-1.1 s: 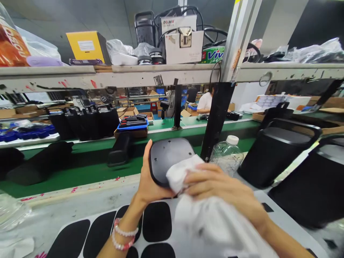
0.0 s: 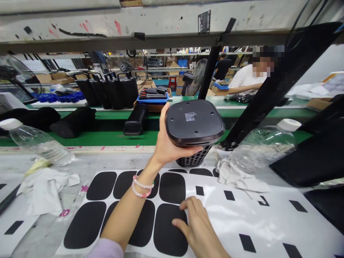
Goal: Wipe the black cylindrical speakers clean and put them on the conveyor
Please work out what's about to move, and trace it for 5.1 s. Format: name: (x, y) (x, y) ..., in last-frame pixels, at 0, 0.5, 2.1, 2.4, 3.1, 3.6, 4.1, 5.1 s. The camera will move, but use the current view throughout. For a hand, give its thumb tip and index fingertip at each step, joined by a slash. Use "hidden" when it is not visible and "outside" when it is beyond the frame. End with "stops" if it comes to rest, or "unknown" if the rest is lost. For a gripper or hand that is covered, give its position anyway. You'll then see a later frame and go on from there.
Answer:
black cylindrical speaker: (193, 130) (198, 132) (226, 139) (214, 149) (210, 141) (208, 137) stops
black oval adhesive pad: (170, 229) (170, 229) hidden (315, 116) (236, 116) (224, 119) stops
left hand: (204, 152)/(170, 101) (206, 155)/(173, 101) (223, 165)/(202, 109) (212, 167)/(203, 115) (204, 160)/(195, 111) (201, 157)/(192, 109) stops
right hand: (178, 219)/(179, 213) (183, 221)/(172, 207) unknown

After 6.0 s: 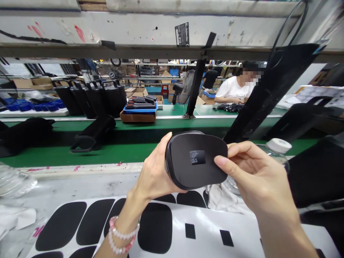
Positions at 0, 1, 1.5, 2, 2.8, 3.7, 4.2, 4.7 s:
black cylindrical speaker: (190, 161) (192, 163) (193, 163) (183, 161) (186, 160) (188, 161) (191, 162) (193, 163)

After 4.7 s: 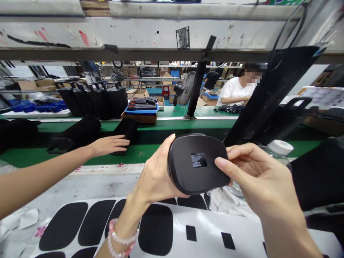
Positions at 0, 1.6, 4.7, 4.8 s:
black cylindrical speaker: (193, 164) (139, 149) (172, 214) (172, 214)
black oval adhesive pad: (199, 162) (122, 127) hidden hidden
left hand: (189, 189)/(173, 132) (139, 156)/(79, 110) unknown

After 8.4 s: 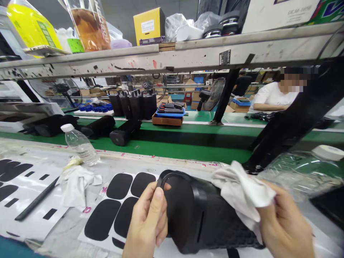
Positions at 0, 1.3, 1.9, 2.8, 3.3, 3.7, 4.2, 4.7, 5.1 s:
black cylindrical speaker: (210, 214) (196, 210) (195, 204) (210, 212) (209, 205) (208, 215) (211, 206) (204, 199) (204, 202)
white wiping cloth: (243, 192) (253, 198) (242, 204) (264, 207) (275, 218) (268, 234) (275, 224) (267, 228) (278, 227)
left hand: (165, 186)/(168, 190) (129, 185)/(143, 198) (151, 182)/(152, 186) (152, 182)/(148, 171) (158, 175)/(156, 189) (150, 192)/(152, 212) (147, 184)/(151, 185) (162, 201)/(154, 163) (160, 202)/(151, 166)
right hand: (259, 190)/(252, 180) (256, 193)/(234, 185) (242, 219)/(235, 210) (256, 203)/(246, 198) (254, 214)/(259, 197) (258, 213)/(247, 204) (261, 215)/(261, 193) (261, 219)/(254, 201) (267, 218)/(257, 199)

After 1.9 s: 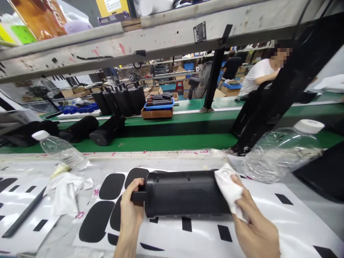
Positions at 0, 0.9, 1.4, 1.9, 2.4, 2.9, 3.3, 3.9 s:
black cylindrical speaker: (185, 193) (200, 199) (199, 192) (198, 202) (200, 194) (195, 187) (195, 190) (214, 175)
white wiping cloth: (229, 186) (251, 187) (262, 195) (257, 211) (263, 201) (256, 204) (267, 202) (258, 191)
left hand: (138, 179)/(140, 183) (138, 179)/(135, 168) (142, 172)/(143, 185) (132, 192)/(139, 209) (128, 184)/(134, 184) (147, 197)/(139, 160) (146, 198)/(136, 163) (161, 169)/(165, 144)
right hand: (228, 201)/(222, 194) (241, 184)/(234, 180) (240, 195)/(246, 178) (243, 193)/(235, 185) (245, 196)/(247, 174) (246, 198)/(241, 181) (251, 198)/(243, 180) (188, 230)/(187, 167)

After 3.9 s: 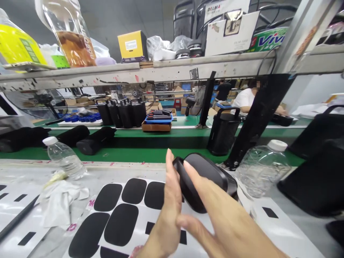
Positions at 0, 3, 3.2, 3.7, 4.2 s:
black cylindrical speaker: (204, 178) (199, 168) (190, 160) (181, 158) (168, 141)
left hand: (165, 172)/(166, 154) (168, 213)/(151, 175) (151, 170)/(154, 167) (143, 160)/(145, 155) (148, 165)/(151, 161)
right hand: (184, 222)/(184, 171) (248, 133)/(237, 139) unknown

